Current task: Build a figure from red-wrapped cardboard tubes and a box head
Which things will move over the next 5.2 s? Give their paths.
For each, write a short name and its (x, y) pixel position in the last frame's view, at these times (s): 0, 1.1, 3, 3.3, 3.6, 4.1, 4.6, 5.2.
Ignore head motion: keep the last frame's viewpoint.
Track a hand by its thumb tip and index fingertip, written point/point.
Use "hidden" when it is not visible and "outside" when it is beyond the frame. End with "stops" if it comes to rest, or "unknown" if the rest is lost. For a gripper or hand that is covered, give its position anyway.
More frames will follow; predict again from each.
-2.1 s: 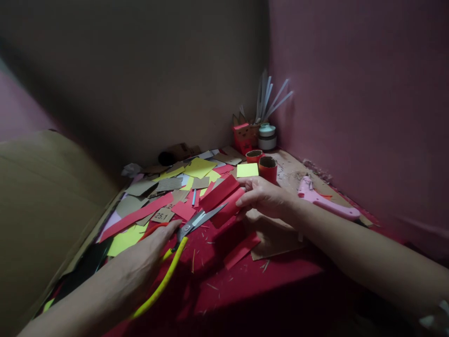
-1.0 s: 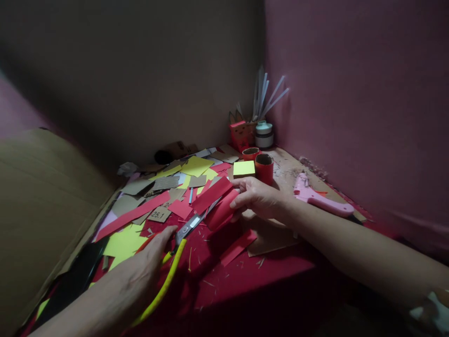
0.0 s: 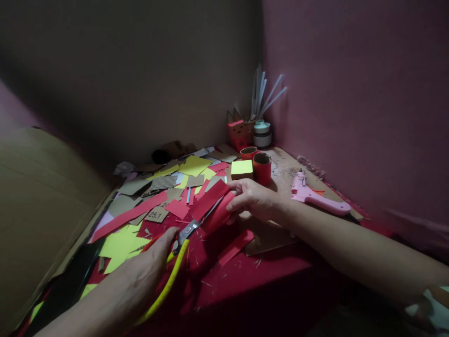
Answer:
scissors with red and yellow handles: (184, 234) (188, 235) (148, 224) stops
red-wrapped cardboard tube: (215, 207) (214, 212) (217, 197) (219, 197) (218, 197) (215, 204) (218, 198) (216, 204)
left hand: (169, 263)/(177, 233) (181, 265)/(185, 231) (191, 250)/(193, 231) (242, 267)/(235, 228) (227, 281)/(232, 243) (169, 242)/(168, 219) (200, 202)/(200, 187) (206, 200)/(209, 193)
right hand: (228, 214)/(212, 196) (227, 219)/(210, 204) (227, 205)/(217, 183) (228, 201)/(221, 181) (227, 202)/(220, 182) (225, 208)/(214, 185) (225, 203)/(217, 181) (224, 207)/(215, 181)

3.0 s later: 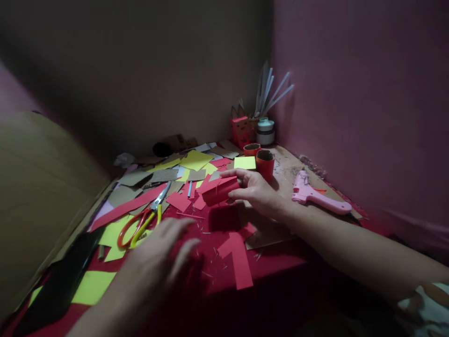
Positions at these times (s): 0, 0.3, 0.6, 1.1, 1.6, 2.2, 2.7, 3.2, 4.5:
red-wrapped cardboard tube: (220, 191) (222, 191) (222, 191) (218, 197) (221, 192) (218, 198) (217, 201) (215, 202) (218, 206)
pink hot glue gun: (313, 194) (313, 194) (313, 194) (313, 194) (313, 194) (313, 194) (313, 194) (313, 194) (274, 234)
left hand: (193, 241)/(195, 224) (242, 260)/(236, 223) (227, 272)/(233, 237) (172, 232)/(170, 211) (203, 194)/(203, 181) (209, 194)/(211, 187) (210, 200)/(213, 186) (215, 198)/(212, 184) (211, 208)/(214, 188)
right hand: (230, 198)/(221, 177) (231, 195)/(224, 175) (230, 196)/(224, 176) (228, 202)/(217, 179) (229, 197)/(221, 175) (227, 201)/(219, 175) (225, 205)/(216, 182) (222, 203)/(217, 178) (259, 248)/(238, 218)

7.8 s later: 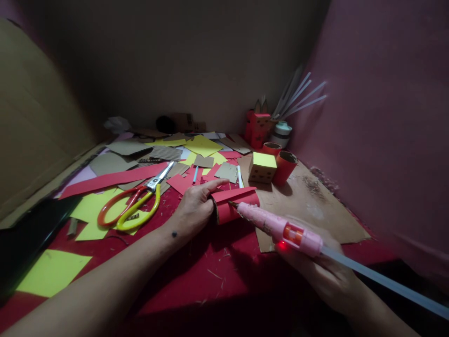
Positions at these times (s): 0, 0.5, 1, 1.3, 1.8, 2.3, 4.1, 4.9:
pink hot glue gun: (281, 229) (286, 227) (291, 225) (295, 223) (299, 221) (304, 218) (336, 203) (336, 203)
left hand: (225, 197)/(231, 181) (226, 199)/(232, 182) (230, 197)/(232, 182) (230, 197)/(232, 182) (228, 196)/(232, 182) (232, 196)/(235, 184) (235, 201)/(241, 189) (235, 206)/(242, 196)
right hand: (279, 244)/(259, 230) (282, 245)/(265, 220) (290, 246)/(277, 220) (291, 242)/(278, 214) (297, 240)/(280, 214) (299, 236)/(281, 213) (252, 207)/(241, 176) (253, 210)/(251, 196)

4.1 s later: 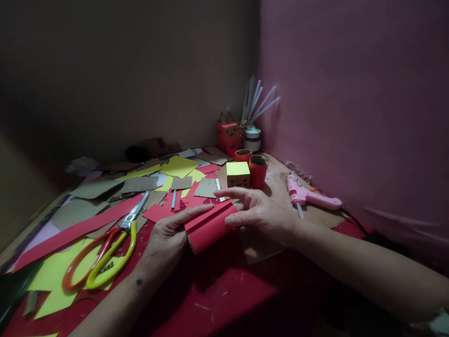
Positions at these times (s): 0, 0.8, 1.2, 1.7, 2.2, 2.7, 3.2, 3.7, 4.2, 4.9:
red-wrapped cardboard tube: (211, 227) (214, 233) (213, 234) (214, 236) (217, 214) (210, 215) (211, 214) (209, 216) (206, 216) (207, 209)
left hand: (209, 223)/(214, 208) (211, 228)/(216, 215) (212, 231)/(221, 218) (213, 236)/(221, 226) (193, 204)/(196, 220) (210, 219)/(208, 231) (220, 222)/(218, 216) (219, 221)/(213, 214) (213, 222)/(210, 211) (207, 220)/(207, 204)
right hand: (224, 226)/(212, 195) (226, 229)/(223, 214) (226, 232)/(226, 215) (226, 217)/(220, 205) (227, 206)/(226, 197) (221, 217)/(220, 199) (217, 221)/(217, 197) (217, 226)/(211, 201) (219, 225)/(209, 202) (221, 210)/(222, 209)

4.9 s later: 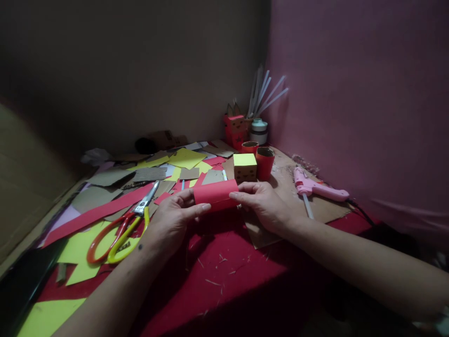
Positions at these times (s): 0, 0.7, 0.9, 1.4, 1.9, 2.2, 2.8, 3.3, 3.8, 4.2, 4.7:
red-wrapped cardboard tube: (216, 196) (218, 189) (220, 190) (222, 191) (229, 190) (225, 193) (222, 193) (223, 196) (225, 197) (226, 194) (224, 192)
left hand: (216, 205)/(215, 191) (216, 206)/(215, 197) (218, 211)/(216, 203) (217, 210)/(214, 211) (217, 209)/(216, 205) (216, 206)/(205, 221) (217, 205)/(216, 205) (221, 212)/(224, 206) (224, 208)/(224, 207) (223, 213)/(224, 202) (217, 213)/(221, 208)
right hand: (230, 196)/(230, 196) (239, 201)/(230, 207) (241, 199)/(234, 204) (234, 195)/(232, 194) (237, 189)/(230, 182) (233, 196)/(228, 187) (230, 198)/(223, 187) (230, 203)/(224, 190) (229, 203)/(225, 192) (234, 200)/(228, 186) (219, 222)/(214, 181)

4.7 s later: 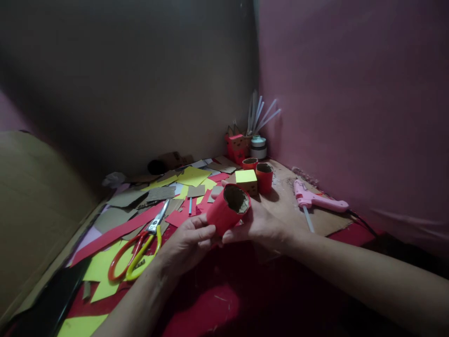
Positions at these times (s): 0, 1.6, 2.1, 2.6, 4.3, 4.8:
scissors with red and yellow handles: (146, 238) (149, 236) hidden hidden hidden (170, 262)
red-wrapped cardboard tube: (227, 210) (222, 209) (222, 208) (223, 209) (217, 213) (218, 212)
left hand: (222, 229)/(226, 224) (151, 244)/(144, 240) unknown
right hand: (223, 238)/(218, 200) (219, 232)/(215, 206) (218, 237)/(214, 208) (224, 238)/(217, 210) (220, 238)/(212, 209) (214, 239)/(210, 206)

